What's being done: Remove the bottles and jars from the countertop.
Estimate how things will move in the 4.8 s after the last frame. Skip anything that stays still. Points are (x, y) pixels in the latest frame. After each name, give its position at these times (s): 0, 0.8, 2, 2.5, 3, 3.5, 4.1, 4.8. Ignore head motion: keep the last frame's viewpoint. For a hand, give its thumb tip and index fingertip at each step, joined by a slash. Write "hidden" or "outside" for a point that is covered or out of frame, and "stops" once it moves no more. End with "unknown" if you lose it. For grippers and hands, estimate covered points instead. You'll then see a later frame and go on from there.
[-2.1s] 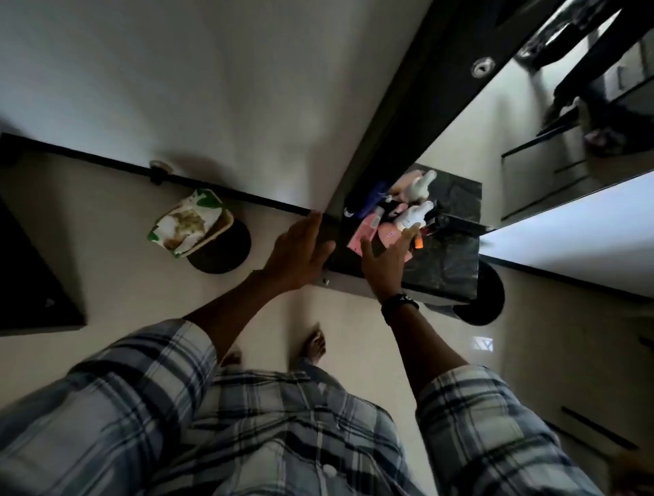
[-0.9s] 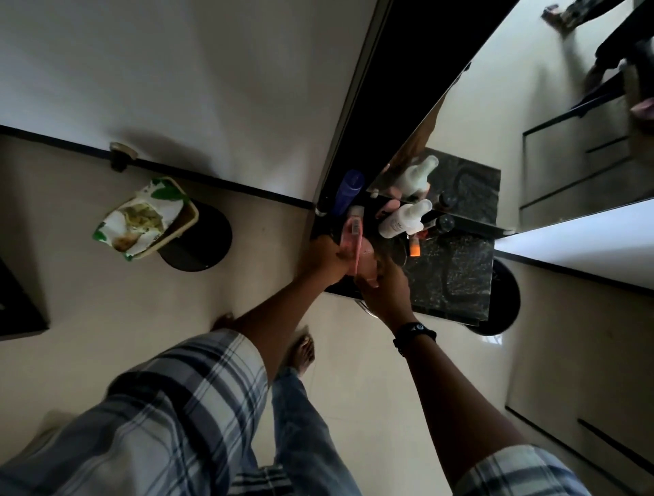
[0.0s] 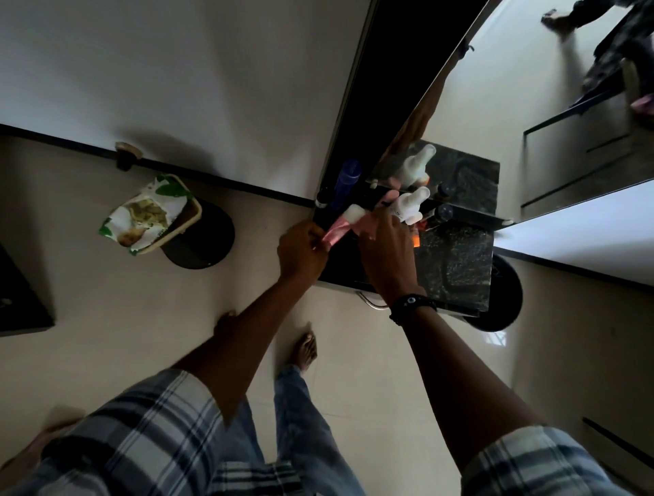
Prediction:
pink tube with white cap: (341, 227) (329, 225) (330, 229) (335, 239) (338, 234) (334, 225) (334, 222) (328, 221)
rounded pink bottle: (366, 227) (363, 198) (368, 198) (373, 196) stops
small dark bottle with black cap: (439, 216) (439, 216) (439, 216) (439, 216) (445, 221) (352, 248) (342, 238) (340, 239)
small bottle with orange cap: (416, 237) (416, 237) (416, 237) (416, 237) (416, 237) (416, 237) (414, 237) (414, 251)
left hand: (326, 243)/(321, 241) (341, 225)/(325, 223) (317, 241)/(313, 239) (321, 242)/(314, 229) (336, 248)/(313, 224) (325, 234)/(306, 216) (319, 257)/(322, 227) (337, 256)/(332, 229)
right hand: (369, 227)/(370, 220) (386, 211)/(372, 190) (386, 225)/(382, 189) (400, 255)/(418, 251) (428, 218)/(442, 216) (338, 252)/(349, 248) (404, 236)/(429, 236) (413, 255)/(418, 262)

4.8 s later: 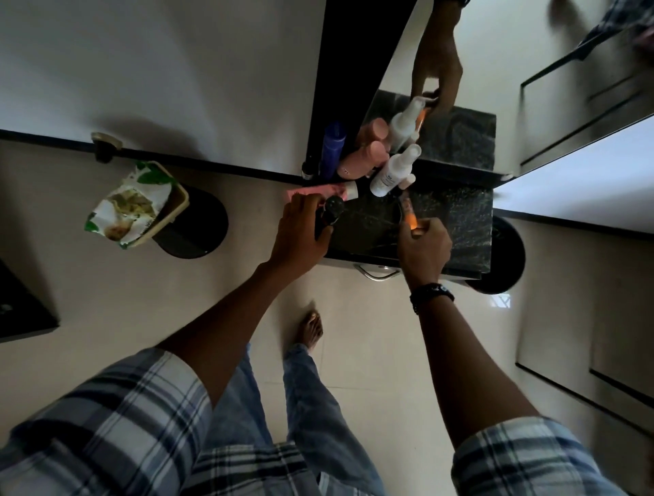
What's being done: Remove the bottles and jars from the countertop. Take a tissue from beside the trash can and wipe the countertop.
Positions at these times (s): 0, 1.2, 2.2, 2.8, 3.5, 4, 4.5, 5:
small bottle with orange cap: (410, 216) (351, 197) stops
nail polish with white cap: (406, 184) (406, 184) (414, 200) (366, 200) (362, 199) (362, 199) hidden hidden
left hand: (329, 228)/(321, 201) (323, 225)/(319, 198) (330, 230)/(320, 198) (322, 230)/(316, 200) (239, 248)/(223, 219) (84, 242)/(57, 224) (88, 231)/(67, 216) (119, 226)/(103, 213)
right hand: (408, 220)/(415, 227) (361, 207)/(361, 197) (402, 200)/(411, 195) (367, 203)/(367, 203) (261, 268)/(278, 255) (105, 220)/(111, 202) (122, 201)/(122, 199) (129, 198)/(140, 196)

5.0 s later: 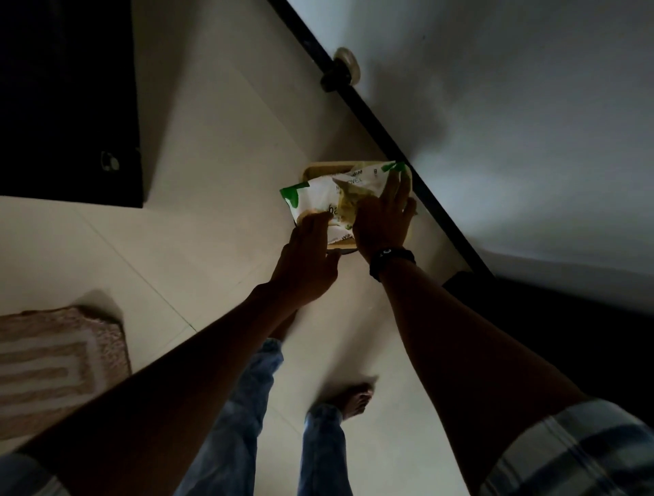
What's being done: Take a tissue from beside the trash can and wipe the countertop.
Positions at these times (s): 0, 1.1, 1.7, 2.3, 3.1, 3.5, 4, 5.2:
white tissue: hidden hidden hidden (347, 200) (388, 207) (442, 340) outside outside
left hand: (339, 250)/(330, 212) (338, 246)/(333, 210) (342, 228)/(340, 184) (343, 206)/(339, 180) (358, 207)/(349, 189) (459, 336)/(448, 303) outside outside
right hand: (362, 203)/(367, 202) (355, 199)/(362, 185) (365, 200)/(362, 207) (361, 200)/(355, 197) (410, 223)/(393, 220) (473, 330)/(452, 329) outside outside

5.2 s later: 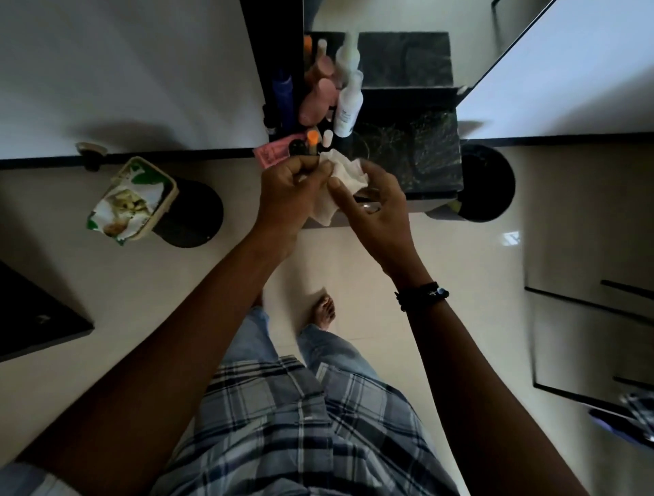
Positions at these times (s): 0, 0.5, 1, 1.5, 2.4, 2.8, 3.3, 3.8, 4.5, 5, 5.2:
white tissue: (338, 182) (334, 169) (352, 165) (414, 162) (379, 132) (449, 120) (438, 153) (383, 175) (379, 179) (404, 159) (364, 161)
left hand: (328, 164)/(331, 163) (325, 159)/(331, 152) (350, 166)/(355, 168) (371, 173)/(367, 167) (341, 193)/(340, 189) (337, 194)/(340, 187) (338, 195)/(341, 189) (338, 194)/(338, 188) (338, 197)/(339, 188) (334, 198)/(334, 190) (324, 201)/(325, 192)
right hand: (333, 186)/(351, 166) (332, 172)/(338, 165) (355, 180)/(357, 173) (425, 168)/(424, 150) (365, 152)/(366, 130) (433, 135)/(446, 110) (413, 181)/(429, 154) (361, 212)/(373, 178) (356, 214)/(369, 180) (372, 185)/(397, 155) (341, 194)/(356, 159)

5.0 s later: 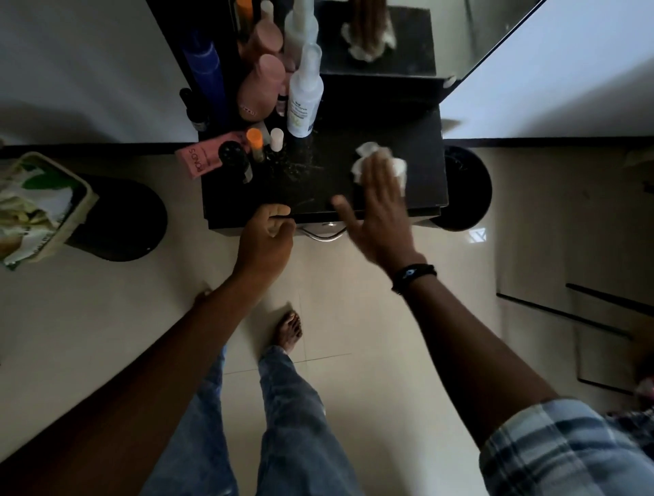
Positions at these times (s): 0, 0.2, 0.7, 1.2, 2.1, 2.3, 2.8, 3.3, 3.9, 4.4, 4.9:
white tissue: (379, 169) (328, 171) (344, 192) (360, 120) (434, 118) (408, 165) (408, 175) (389, 168) (326, 153) (348, 115) (298, 201)
left hand: (289, 219)/(289, 207) (276, 222)/(277, 210) (270, 226)/(273, 215) (327, 212)/(334, 193) (339, 224)/(353, 180) (339, 223)/(353, 177) (341, 223)/(352, 179) (335, 231)/(345, 199) (272, 241)/(273, 218) (225, 215)/(184, 175) (231, 215)/(194, 171)
right hand: (338, 201)/(370, 162) (298, 214)/(317, 166) (320, 235)/(335, 191) (350, 151)/(352, 114) (413, 134)/(420, 109) (383, 200)/(394, 163) (387, 203)/(396, 169) (368, 197)/(379, 161) (315, 182)/(310, 147) (334, 141)/(324, 110) (285, 229)/(285, 199)

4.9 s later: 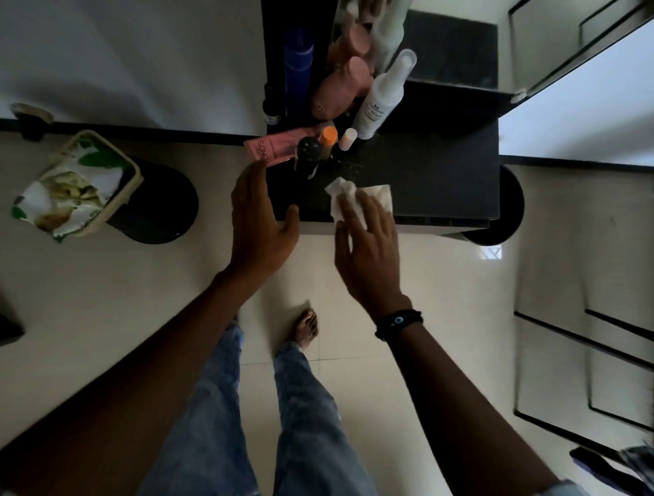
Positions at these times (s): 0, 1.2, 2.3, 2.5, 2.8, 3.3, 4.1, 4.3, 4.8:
white tissue: (359, 200) (416, 183) (420, 201) (494, 182) (439, 127) (489, 129) (427, 161) (411, 194) (390, 205)
left hand: (294, 208)/(264, 162) (300, 216)/(288, 195) (339, 245)/(363, 182) (343, 251)/(365, 182) (352, 244)/(372, 174) (352, 246)/(372, 173) (353, 242)/(371, 175) (339, 250)/(360, 194) (334, 243)/(353, 197)
right hand: (343, 226)/(345, 197) (399, 207)/(409, 179) (396, 232)/(413, 201) (462, 201)/(487, 175) (412, 147)/(428, 117) (476, 140)/(490, 114) (409, 186)/(414, 155) (404, 228)/(400, 191) (380, 237)/(377, 203)

